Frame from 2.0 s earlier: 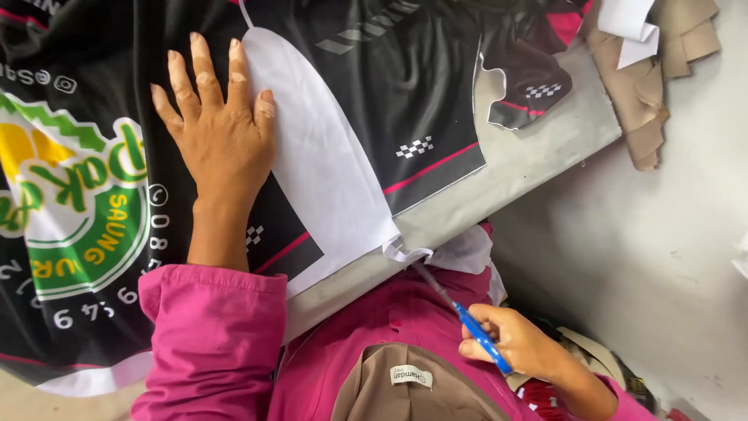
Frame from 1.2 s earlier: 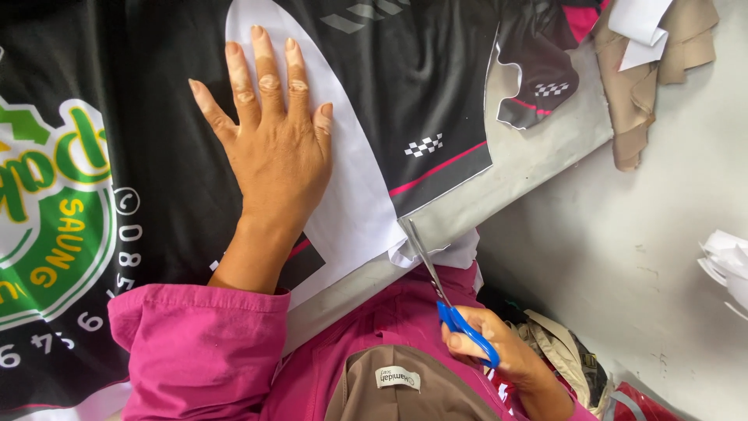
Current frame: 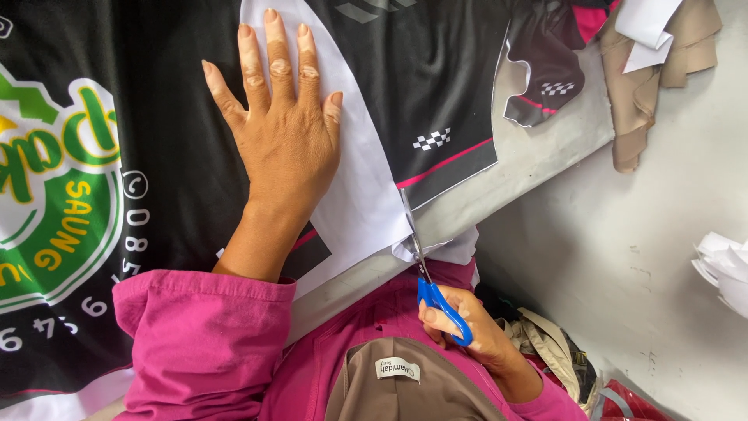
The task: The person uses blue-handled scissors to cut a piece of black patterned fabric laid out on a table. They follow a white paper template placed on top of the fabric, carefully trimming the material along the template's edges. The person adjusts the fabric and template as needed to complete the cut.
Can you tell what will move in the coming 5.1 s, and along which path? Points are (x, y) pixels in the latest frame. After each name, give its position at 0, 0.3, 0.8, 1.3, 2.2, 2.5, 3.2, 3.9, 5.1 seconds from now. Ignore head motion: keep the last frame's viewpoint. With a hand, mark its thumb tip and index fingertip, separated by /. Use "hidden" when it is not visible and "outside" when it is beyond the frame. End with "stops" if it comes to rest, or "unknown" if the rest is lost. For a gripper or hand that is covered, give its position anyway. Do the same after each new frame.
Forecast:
blue-handled scissors: (429, 285) (428, 286) (428, 286) (425, 269) (420, 253) (420, 250) (419, 239) (418, 230) (413, 217)
left hand: (337, 89)/(304, 27) (336, 91)/(301, 25) (322, 78)/(283, 18) (321, 78)/(282, 14) (319, 74)/(278, 10) (317, 77)/(277, 11) (317, 77)/(275, 10) (355, 127)/(310, 30) (355, 128)/(308, 31)
right hand: (420, 314)/(430, 323) (418, 314)/(430, 322) (414, 312)/(432, 324) (417, 296)/(426, 309) (408, 280)/(428, 293) (411, 278)/(429, 291) (411, 269)/(444, 281) (411, 260)/(431, 274) (404, 244)/(421, 259)

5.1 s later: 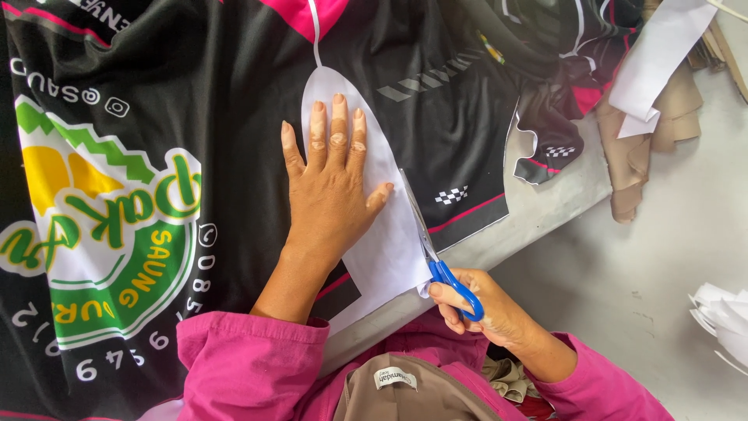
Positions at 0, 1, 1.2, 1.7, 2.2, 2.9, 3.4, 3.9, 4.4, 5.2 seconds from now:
blue-handled scissors: (437, 264) (431, 252) (429, 246) (429, 239) (429, 232) (427, 221) (427, 217) (424, 211) (423, 203) (421, 190)
left hand: (390, 186)/(359, 111) (383, 169)/(359, 114) (381, 170)/(358, 113) stops
right hand: (429, 289)/(444, 303) (425, 277)/(435, 293) (423, 271)/(441, 286) (422, 267)/(442, 279) (418, 257)/(446, 270) (419, 244)/(431, 260) (418, 243)/(433, 260) (417, 234)/(429, 250) (418, 227)/(431, 242) (416, 216)/(430, 230)

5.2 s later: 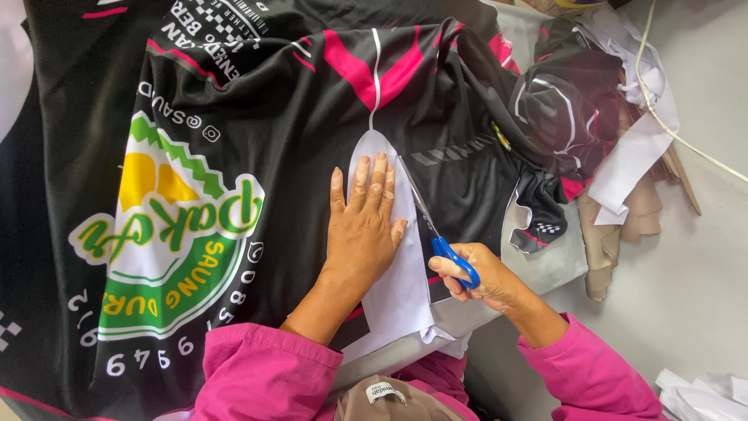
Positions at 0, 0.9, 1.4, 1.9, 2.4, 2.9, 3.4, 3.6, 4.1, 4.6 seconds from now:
blue-handled scissors: (438, 240) (442, 227) (444, 217) (445, 207) (445, 197) (448, 185) (455, 169) (458, 162) (458, 144) (479, 167)
right hand: (432, 262)/(442, 276) (437, 245)/(447, 260) (440, 239)/(452, 250) (442, 231)/(456, 240) (444, 224)/(461, 229) (448, 215)/(465, 215) (460, 202)/(472, 195) (464, 196)/(473, 187) (471, 174)/(482, 164) (488, 207)/(494, 196)

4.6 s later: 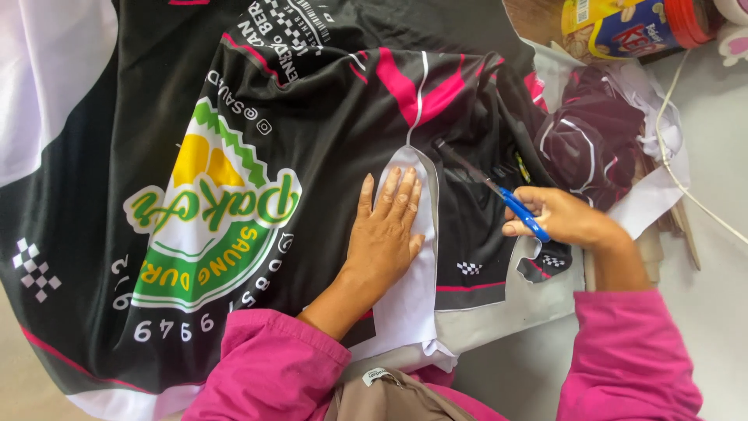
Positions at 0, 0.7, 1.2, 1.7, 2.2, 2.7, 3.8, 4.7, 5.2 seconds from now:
blue-handled scissors: (500, 192) (421, 319) (430, 414) outside (387, 411) (387, 409) (394, 405) (389, 387) (388, 390)
left hand: (425, 236)/(421, 182) (421, 211)/(426, 171) (385, 301)/(383, 247) (377, 325)/(376, 271) (373, 319)/(373, 269) (376, 323)/(376, 274) (377, 345)/(373, 273) stops
right hand: (504, 231)/(511, 222) (433, 343)/(443, 346) outside outside outside outside outside (378, 412)/outside (375, 414)/outside

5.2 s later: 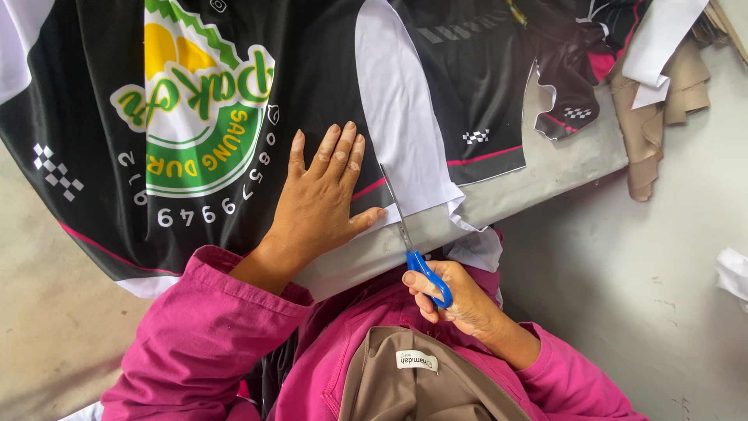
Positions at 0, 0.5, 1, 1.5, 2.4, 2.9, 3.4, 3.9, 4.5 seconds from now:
blue-handled scissors: (413, 254) (407, 243) (404, 232) (402, 232) (397, 214) (394, 213) (390, 205) (387, 200) (379, 182)
left hand: (388, 212)/(361, 138) (376, 200)/(362, 139) (373, 201)/(362, 139) (372, 202)/(361, 140) (369, 197)/(361, 140) unknown
right hand: (404, 277)/(421, 293) (404, 261)/(404, 280) (397, 247)/(398, 270) (391, 249)/(396, 273) (389, 225)/(387, 252) (385, 228)/(388, 254) (384, 218)/(382, 245) (378, 212)/(381, 241) (373, 193)/(372, 224)

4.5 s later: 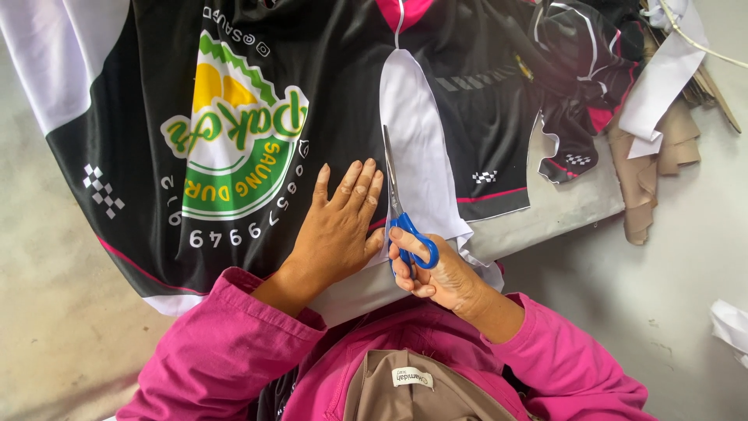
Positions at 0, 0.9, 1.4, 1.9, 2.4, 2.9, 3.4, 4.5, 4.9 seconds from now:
blue-handled scissors: (399, 215) (392, 205) (391, 199) (388, 190) (385, 180) (383, 169) (380, 161) (400, 210) (478, 211)
black patterned fabric: (345, 105) (345, 105) (345, 105) (345, 105) (345, 105) (345, 105) (345, 105) (345, 105) (360, 104)
left hand: (383, 230)/(382, 175) (369, 209)/(361, 161) (368, 209)/(360, 162) (367, 209)/(360, 161) (366, 208)/(360, 161) (355, 199)/(360, 158) (351, 202)/(358, 158) (350, 202)/(363, 160) (363, 201)/(378, 175)
right hand: (393, 225)/(389, 254) (386, 214)/(379, 242) (380, 209)/(377, 238) (377, 199)/(375, 229) (376, 188)/(373, 218) (374, 175)/(367, 207) (370, 165)/(363, 196) (385, 230)/(389, 249) (478, 225)/(498, 224)

